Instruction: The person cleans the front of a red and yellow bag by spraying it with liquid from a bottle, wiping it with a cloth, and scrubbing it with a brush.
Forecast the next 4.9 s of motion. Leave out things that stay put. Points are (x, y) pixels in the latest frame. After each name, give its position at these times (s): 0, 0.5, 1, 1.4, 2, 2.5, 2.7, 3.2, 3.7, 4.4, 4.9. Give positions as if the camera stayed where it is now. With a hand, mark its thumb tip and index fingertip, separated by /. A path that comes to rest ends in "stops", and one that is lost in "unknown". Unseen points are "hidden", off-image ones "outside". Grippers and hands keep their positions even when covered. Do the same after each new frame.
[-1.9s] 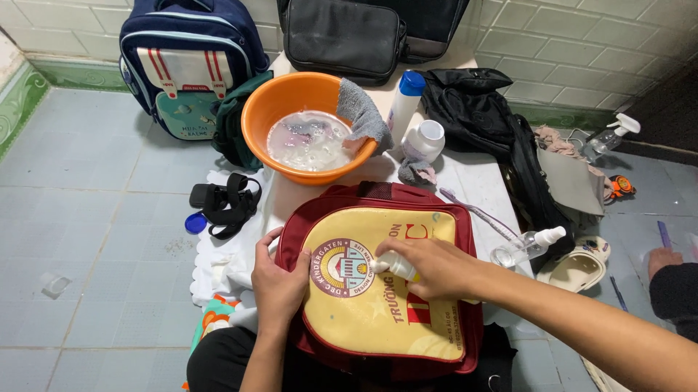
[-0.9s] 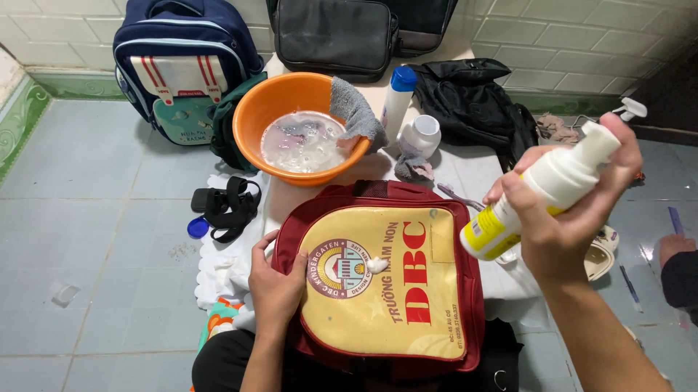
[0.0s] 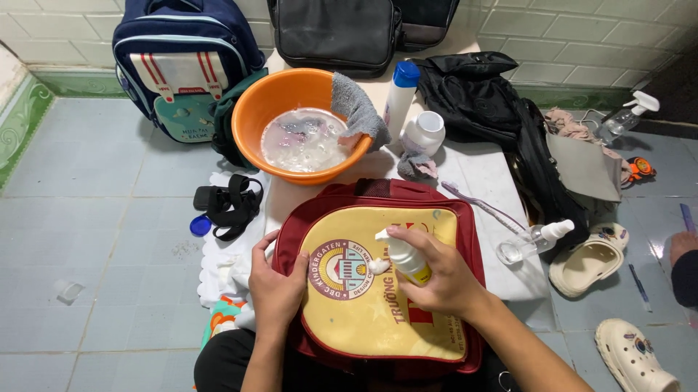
white and yellow foam pump bottle: (411, 262) (396, 256) (397, 250) (407, 258) (408, 264) (410, 267) (405, 268) (419, 264) (433, 270) (438, 261) (435, 266)
right hand: (402, 277)/(388, 230) (389, 274)/(370, 224) (391, 266)/(373, 222) (388, 258)/(386, 232) (391, 263)/(392, 243) (388, 261)/(403, 257) (379, 268)/(387, 257) (395, 258)/(408, 217) (407, 260)/(414, 227) (406, 258)/(400, 215) (407, 266)/(412, 230)

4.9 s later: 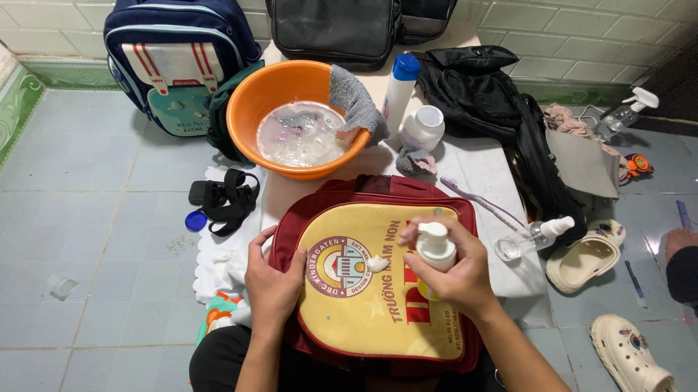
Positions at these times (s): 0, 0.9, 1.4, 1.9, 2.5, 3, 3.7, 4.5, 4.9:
white and yellow foam pump bottle: (434, 261) (430, 279) (479, 196) (483, 136) stops
small grey and pink cloth: (417, 162) (417, 162) (417, 162) (417, 162) (409, 159) (402, 143) (389, 154) (382, 164) (380, 167)
right hand: (406, 262)/(412, 225) (428, 283)/(419, 243) (452, 188)/(474, 166) (473, 128)/(516, 106) (405, 168)/(417, 152) (404, 141)/(409, 129) (429, 133)/(426, 108) (321, 151)/(310, 147) (316, 106)/(310, 106)

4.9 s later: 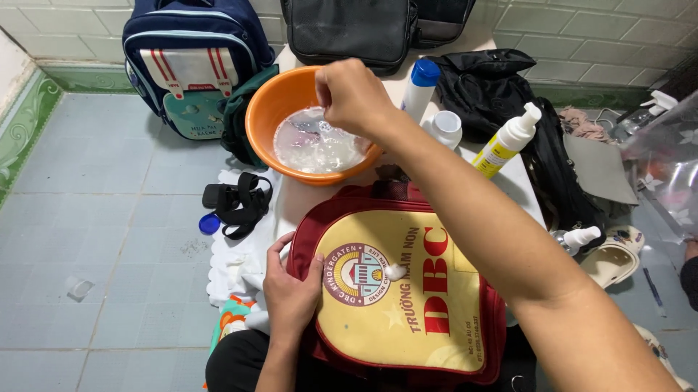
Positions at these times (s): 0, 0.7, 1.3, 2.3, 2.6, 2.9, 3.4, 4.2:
white and yellow foam pump bottle: (505, 144) (505, 144) (505, 144) (505, 144) (503, 136) (524, 151) (480, 268) (453, 273)
right hand: (336, 111)/(329, 111) (361, 125)/(359, 123) (365, 143)/(354, 120) (501, 138)/(564, 131) (479, 141)/(503, 129) (490, 146)/(547, 114) (465, 279)/(448, 237) (438, 283)/(412, 249)

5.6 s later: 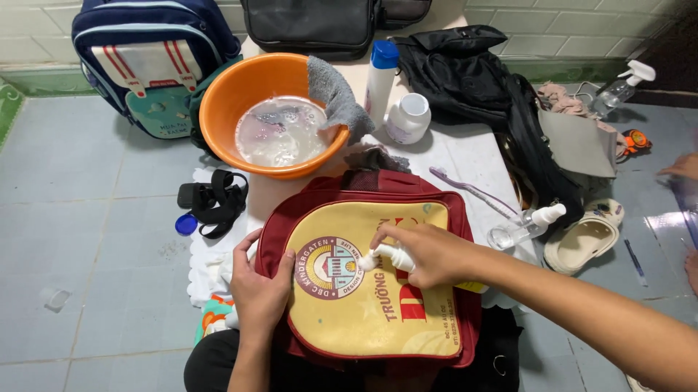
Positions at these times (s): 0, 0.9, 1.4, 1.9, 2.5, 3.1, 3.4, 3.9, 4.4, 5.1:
white and yellow foam pump bottle: (423, 268) (425, 269) (421, 270) (423, 269) (443, 268) (469, 240) (585, 197) (615, 303) (589, 297) (460, 334)
right hand: (415, 277)/(380, 249) (417, 274)/(394, 254) (416, 274)/(386, 252) (415, 271)/(398, 258) (410, 272)/(392, 243) (451, 218)/(517, 171) (589, 185)/(606, 147) (603, 270)/(687, 134) (645, 254)/(690, 167) unknown

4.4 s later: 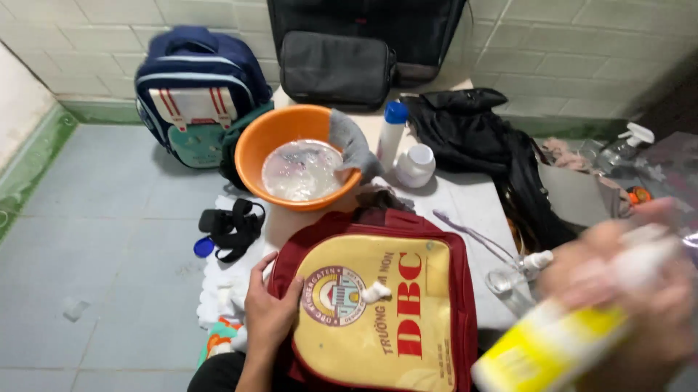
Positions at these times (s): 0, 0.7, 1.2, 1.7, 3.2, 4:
white and yellow foam pump bottle: (567, 324) (464, 367) (430, 381) (431, 290) (414, 294) (410, 269)

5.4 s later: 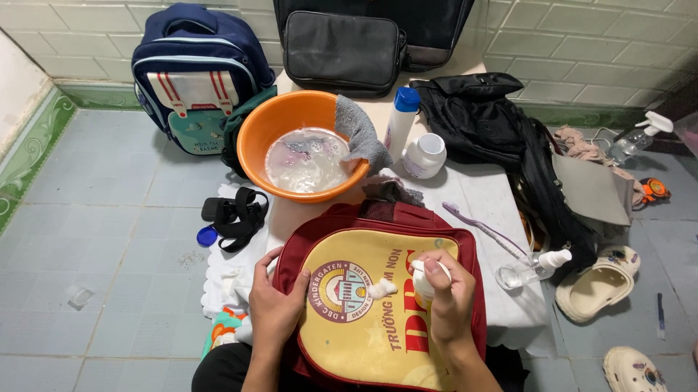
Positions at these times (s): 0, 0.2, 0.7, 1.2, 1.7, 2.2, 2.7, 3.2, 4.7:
white and yellow foam pump bottle: (426, 282) (427, 280) (403, 255) (375, 249) (370, 251) (369, 252) (376, 249) (372, 252) (417, 258)
right hand: (429, 265)/(411, 269) (430, 266)/(415, 265) (389, 236)/(389, 256) (351, 234)/(371, 260) (341, 237)/(371, 265) (346, 241)/(357, 255) (362, 236)/(364, 254) (344, 238)/(367, 259) (424, 272)/(388, 232)

